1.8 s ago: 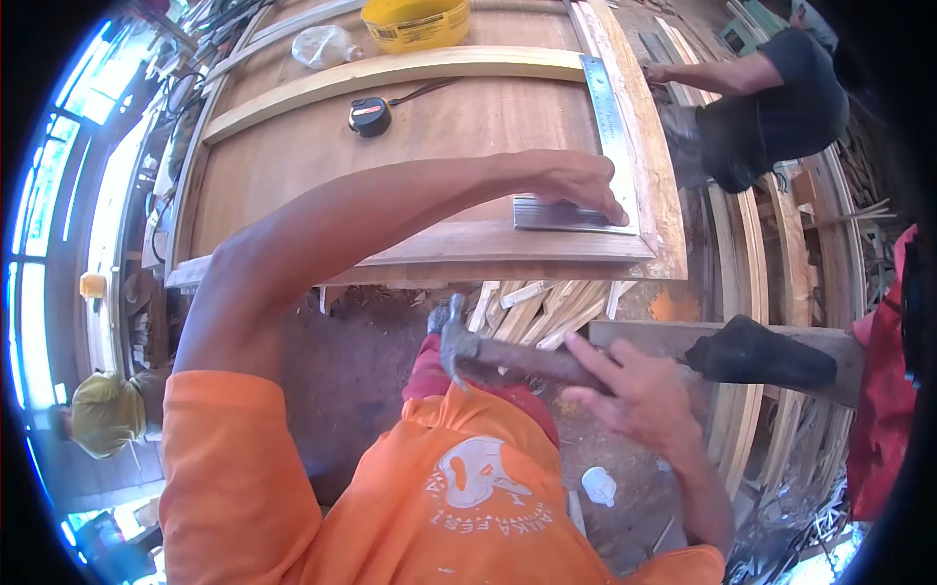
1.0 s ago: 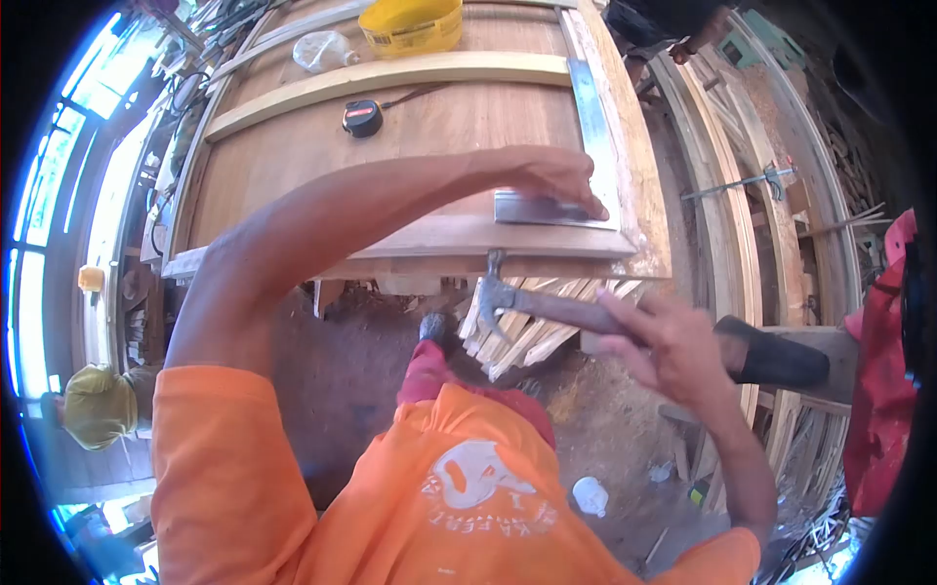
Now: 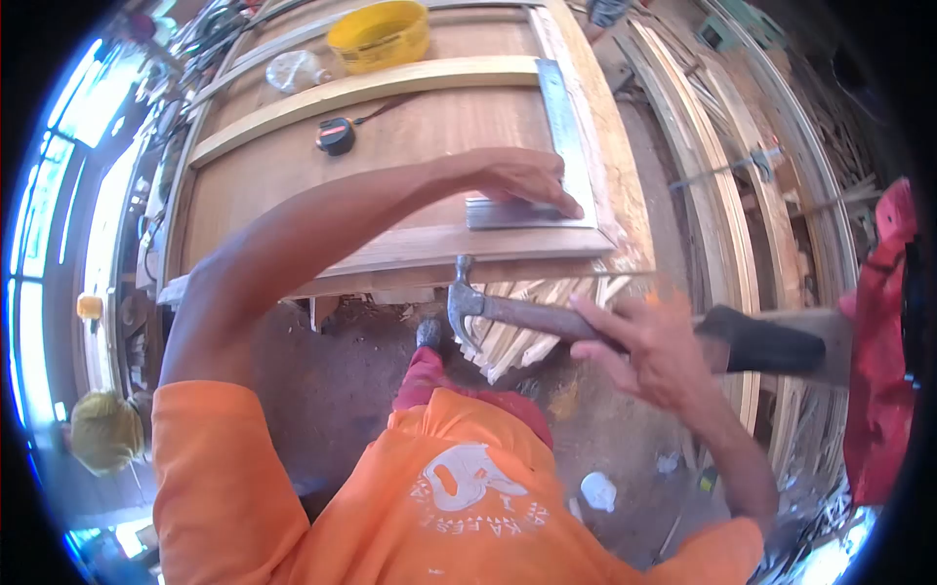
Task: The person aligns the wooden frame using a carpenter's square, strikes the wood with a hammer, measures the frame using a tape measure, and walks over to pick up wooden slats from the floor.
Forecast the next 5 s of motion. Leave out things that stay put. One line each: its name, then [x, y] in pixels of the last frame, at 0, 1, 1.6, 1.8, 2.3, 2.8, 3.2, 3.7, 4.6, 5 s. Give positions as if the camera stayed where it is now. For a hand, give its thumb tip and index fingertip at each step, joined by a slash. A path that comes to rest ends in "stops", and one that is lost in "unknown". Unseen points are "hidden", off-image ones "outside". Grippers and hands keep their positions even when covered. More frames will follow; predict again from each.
claw hammer with wooden handle: [545, 319] [431, 373] [405, 419] [384, 398] [268, 350] [199, 354] [209, 361] [359, 411] [577, 441] [565, 461]
metal carpenter's square: [568, 143] [564, 138] [568, 140] [568, 142] [557, 118] [550, 111] [538, 125] [556, 138] [563, 137] [568, 142]
left hand: [575, 215]/[541, 200] [582, 218]/[541, 187] [583, 223]/[545, 191] [583, 222]/[547, 187] [586, 214]/[565, 185] [590, 212]/[568, 189] [579, 223]/[549, 196] [577, 238]/[545, 207] [565, 220]/[535, 203] [579, 211]/[561, 204]
right hand: [581, 353]/[578, 300] [472, 393]/[477, 351] [454, 438]/[450, 397] [437, 416]/[423, 375] [327, 337]/[324, 310] [218, 343]/[214, 326] [218, 332]/[217, 312] [346, 414]/[364, 418] [573, 453]/[571, 468] [562, 475]/[558, 491]

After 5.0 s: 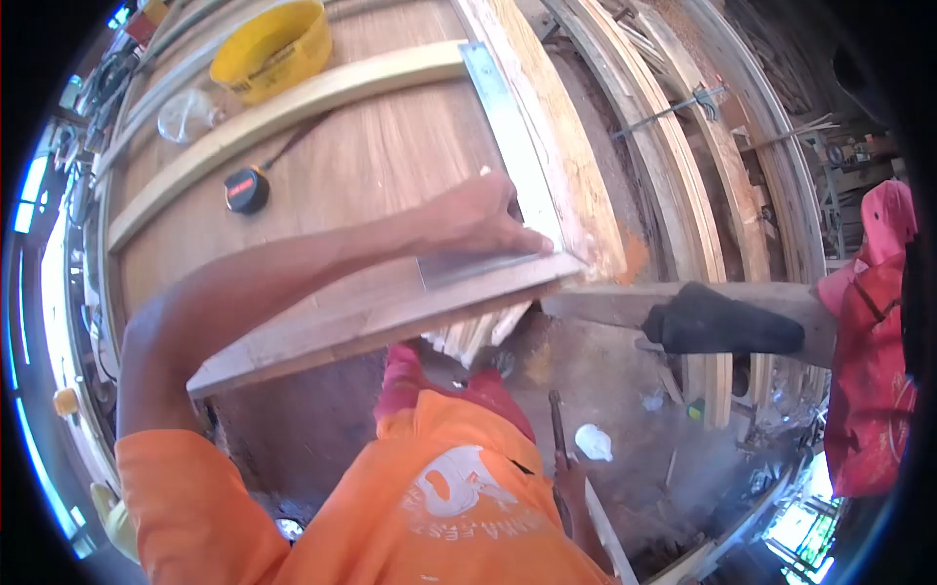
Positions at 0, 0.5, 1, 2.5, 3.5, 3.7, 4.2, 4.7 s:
claw hammer with wooden handle: [559, 442] [539, 440] [551, 442] [511, 437] [592, 396] [621, 366] [632, 409] [591, 422]
left hand: [545, 242]/[519, 225] [545, 229]/[515, 166] [543, 236]/[499, 183] [535, 251]/[517, 221] [553, 248]/[540, 199] [553, 245]/[534, 210] [535, 220]/[498, 211] [517, 243]/[490, 215]
right hand: [559, 456]/[559, 470] [538, 455]/[536, 471] [549, 453]/[546, 472] [507, 443]/[499, 458] [607, 417]/[639, 385] [642, 391]/[672, 366] [658, 427]/[669, 397] [625, 434]/[642, 403]

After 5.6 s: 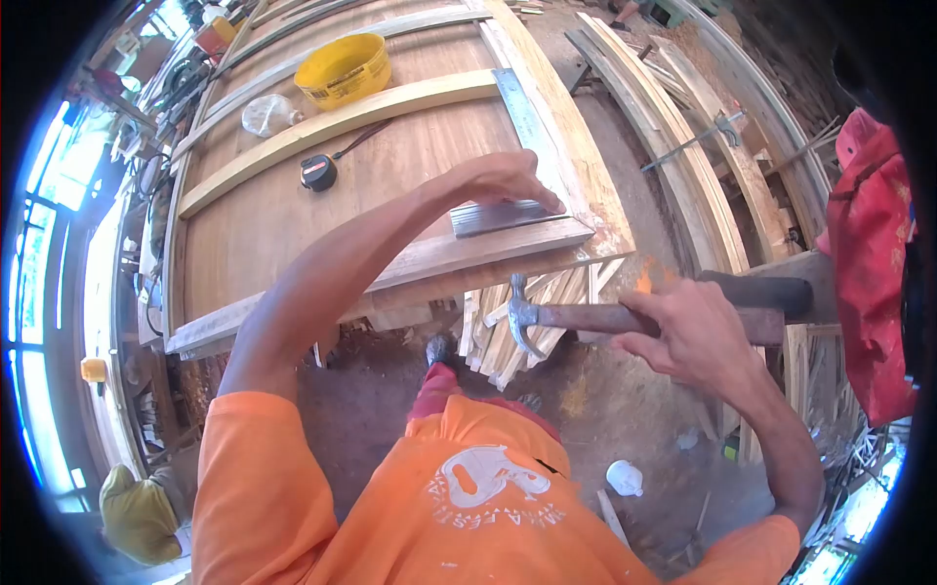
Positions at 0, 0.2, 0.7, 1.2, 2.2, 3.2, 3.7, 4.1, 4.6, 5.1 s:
claw hammer with wooden handle: [608, 317] [604, 311] [566, 339] [549, 337] [543, 349] [651, 275] [668, 264] [673, 272] [645, 307] [599, 299]
metal carpenter's square: [533, 140] [531, 142] [532, 139] [531, 138] [534, 140] [538, 140] [531, 135] [531, 136] [509, 143] [487, 121]
left hand: [556, 206]/[522, 201] [558, 205]/[528, 197] [562, 207]/[515, 198] [561, 205]/[514, 203] [560, 209]/[520, 204] [570, 203]/[531, 186] [568, 203]/[530, 187] [571, 194]/[515, 178] [421, 285]/[412, 204] [435, 267]/[449, 189]
right hand: [625, 344]/[635, 306] [621, 327]/[636, 292] [601, 360]/[621, 330] [577, 356]/[592, 326] [574, 369]/[591, 339] [660, 269]/[642, 293] [673, 271]/[651, 287] [682, 289]/[657, 304] [608, 341]/[616, 332] [557, 325]/[566, 318]

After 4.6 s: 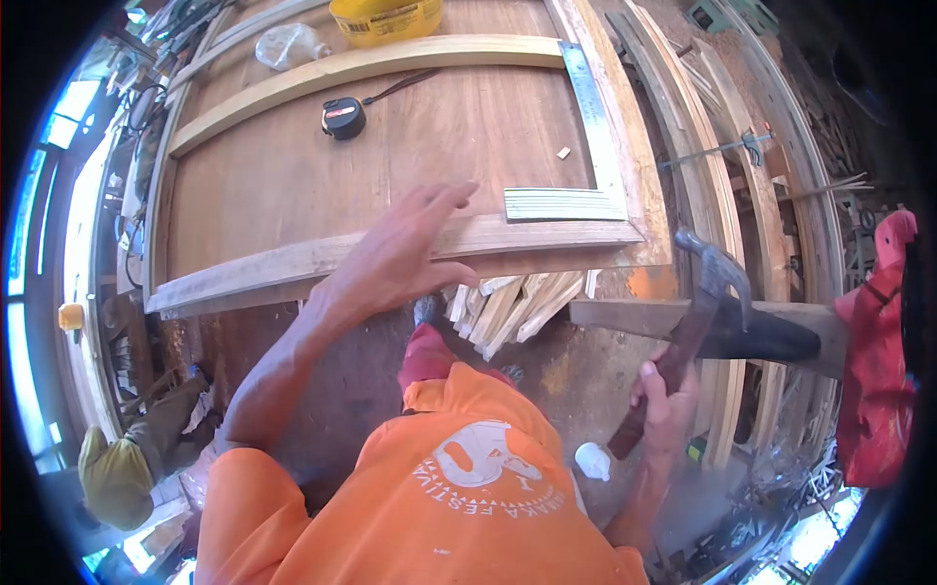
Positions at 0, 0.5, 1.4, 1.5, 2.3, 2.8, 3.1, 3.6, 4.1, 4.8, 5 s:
claw hammer with wooden handle: [688, 336] [651, 322] [682, 242] [676, 237] [711, 246] [711, 251] [714, 244] [674, 208] [599, 135] [588, 112] [586, 147]
metal carpenter's square: [600, 139] [578, 109] [591, 125] [591, 123] [596, 128] stops
left hand: [468, 276]/[472, 180] [483, 255]/[511, 168] [515, 252]/[512, 171] [515, 251]/[510, 174] [527, 252]/[514, 167] [522, 228]/[513, 175] [517, 213]/[514, 169] [508, 209]/[508, 161] [518, 248]/[499, 147] stops
right hand: [648, 362]/[655, 354] [606, 341]/[612, 333] [669, 271]/[658, 272] [670, 264]/[662, 267] [710, 281]/[699, 291] [709, 287]/[696, 282] [715, 277]/[700, 283] [680, 233]/[674, 239] [612, 140]/[624, 136] [630, 133]/[588, 114] [632, 152]/[582, 137]

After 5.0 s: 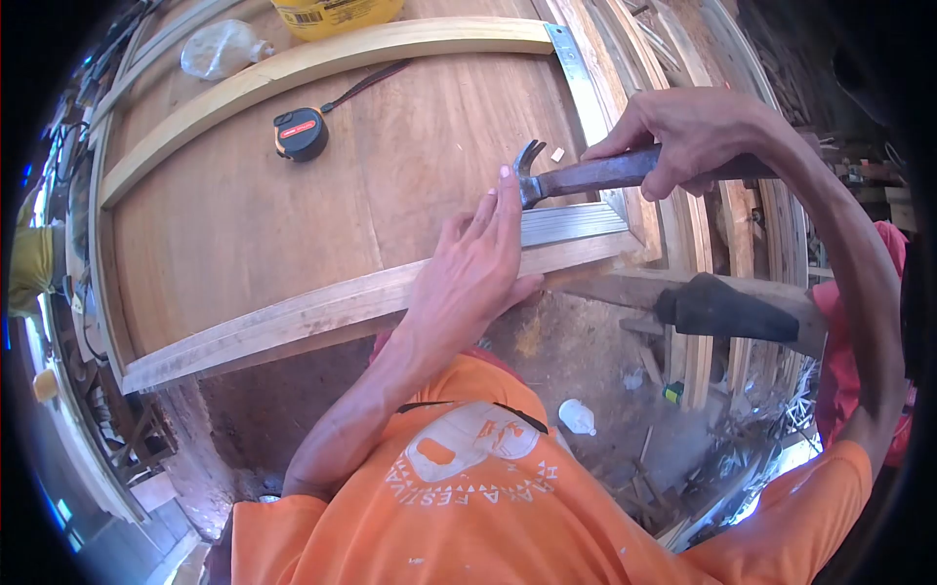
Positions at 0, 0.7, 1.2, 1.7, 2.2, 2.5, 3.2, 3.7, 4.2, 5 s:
claw hammer with wooden handle: [608, 173] [626, 178] [730, 222] [688, 379] [655, 414] [523, 433] [446, 378] [431, 387] [446, 457] [415, 383]
metal carpenter's square: [596, 124] [596, 124] [596, 124] [594, 144] [594, 143] [595, 140] [596, 139] [594, 140] [598, 141] [597, 126]
left hand: [534, 279]/[504, 172] [537, 276]/[530, 195] [534, 279]/[531, 206] [541, 235]/[544, 209] [594, 225]/[594, 207] [601, 220]/[597, 222] [603, 226]/[599, 220] [607, 229]/[600, 222] [613, 225]/[599, 226] [615, 200]/[595, 151]
right hand: [662, 188]/[598, 156] [674, 196]/[616, 164] [719, 281]/[727, 246] [667, 403]/[671, 394] [644, 436]/[633, 400] [525, 448]/[519, 409] [436, 396]/[406, 373] [417, 400]/[387, 381] [442, 456]/[426, 425] [399, 398]/[376, 377]

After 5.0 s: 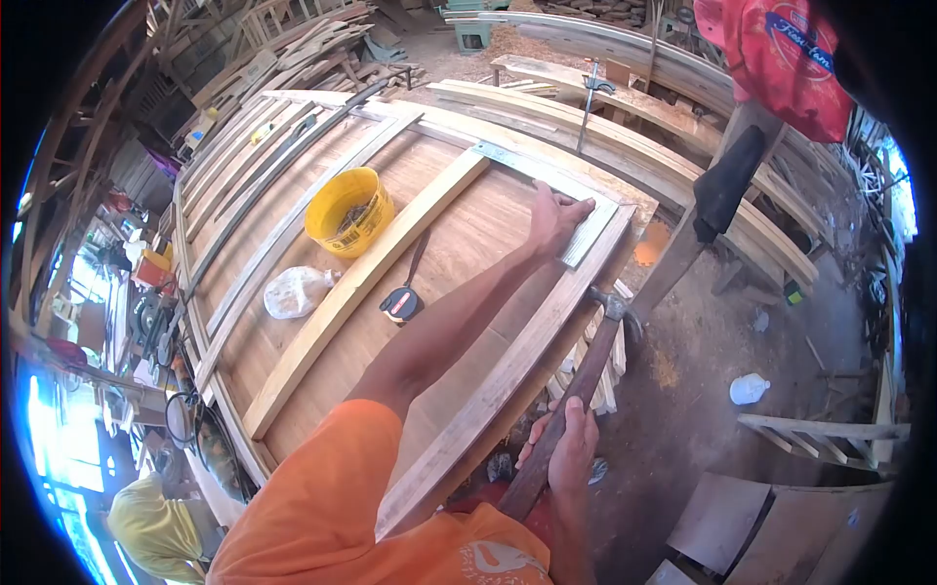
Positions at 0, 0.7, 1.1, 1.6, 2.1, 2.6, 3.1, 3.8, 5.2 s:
claw hammer with wooden handle: [583, 380] [642, 352] [609, 338] [600, 348] [656, 340] [655, 324] [658, 320] [643, 344] [554, 404]
left hand: [592, 196]/[560, 186] [607, 207]/[572, 197] [603, 202]/[563, 191] [607, 206]/[580, 207] [609, 206]/[583, 210] [609, 203]/[585, 212] [606, 204]/[589, 211] [607, 207]/[576, 210] [600, 201]/[563, 199]
right hand: [580, 395]/[557, 402] [643, 357]/[615, 367] [608, 341]/[581, 349] [603, 351]/[577, 358] [669, 328]/[634, 328] [648, 309]/[626, 313] [652, 313]/[632, 321] [641, 350]/[615, 353] [578, 428]/[558, 425]

